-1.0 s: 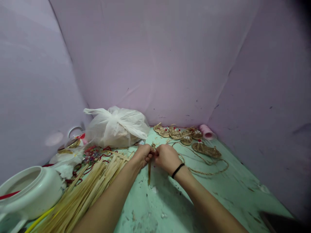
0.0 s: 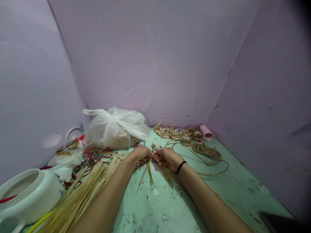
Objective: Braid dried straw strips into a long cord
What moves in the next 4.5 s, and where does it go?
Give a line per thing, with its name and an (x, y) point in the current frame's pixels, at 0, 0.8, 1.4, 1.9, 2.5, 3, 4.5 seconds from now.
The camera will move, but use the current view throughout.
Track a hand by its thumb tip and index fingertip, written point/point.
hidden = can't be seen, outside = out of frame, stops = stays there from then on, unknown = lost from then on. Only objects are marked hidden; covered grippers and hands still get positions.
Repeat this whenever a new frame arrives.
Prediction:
dried straw strip: hidden hidden hidden (122, 170) hidden hidden (178, 186)
left hand: (153, 157)/(151, 156) (152, 157)/(153, 159) (150, 157)/(149, 158) (135, 156)/(138, 157) (139, 153)/(141, 152) (151, 156)/(151, 159) (155, 155)/(156, 158)

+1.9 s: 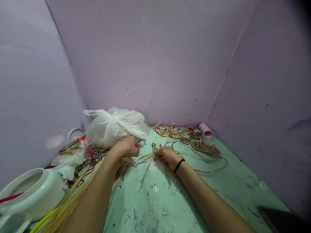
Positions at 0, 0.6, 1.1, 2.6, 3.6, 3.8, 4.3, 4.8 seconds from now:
dried straw strip: (122, 168) hidden hidden (177, 183) (178, 186) (179, 187) hidden hidden
left hand: (135, 155)/(138, 155) (139, 151)/(141, 151) (151, 154)/(151, 158) (155, 154)/(156, 156) (156, 155)/(153, 155) (156, 156)/(154, 153) (154, 154)/(148, 153) (153, 155)/(151, 156)
right hand: (157, 154)/(158, 156) (157, 154)/(157, 155) (157, 155)/(157, 155) (157, 155)/(158, 156) (158, 156)/(157, 157) (161, 156)/(161, 158) (157, 162)/(154, 163) (155, 156)/(153, 157)

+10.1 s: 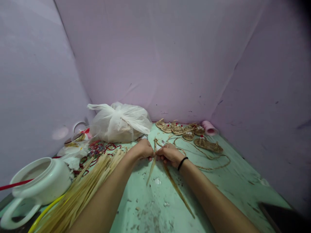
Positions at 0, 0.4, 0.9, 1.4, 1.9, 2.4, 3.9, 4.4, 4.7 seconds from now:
braided straw cord with loose ends: (155, 153) (162, 152) (156, 154) (156, 153) (156, 153) (156, 154) (156, 154) stops
dried straw strip: hidden hidden hidden hidden hidden (123, 169) (152, 188) (178, 178) (180, 174)
left hand: (153, 156)/(153, 159) (161, 161)/(160, 160) (157, 157)/(157, 158) (157, 154)/(153, 154) (156, 154)/(152, 155) (142, 152)/(142, 154) (156, 156)/(154, 160) (160, 155)/(153, 158) (160, 154)/(159, 157)
right hand: (157, 155)/(159, 155) (159, 155)/(161, 154) (159, 157)/(158, 157) (159, 158)/(159, 162) (158, 155)/(158, 156) (159, 156)/(159, 157) (159, 156)/(159, 156) (160, 156)/(159, 156) (160, 156)/(158, 154)

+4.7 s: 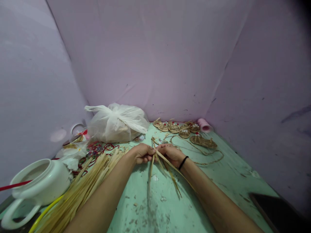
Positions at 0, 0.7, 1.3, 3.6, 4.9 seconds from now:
left hand: (157, 152)/(156, 155) (156, 152)/(153, 155) (156, 155)/(154, 156) (163, 162)/(162, 163) (155, 160)/(151, 160)
right hand: (156, 154)/(155, 152) (157, 155)/(158, 156) (160, 154)/(161, 157) (158, 156)/(160, 156) (156, 167)/(154, 169)

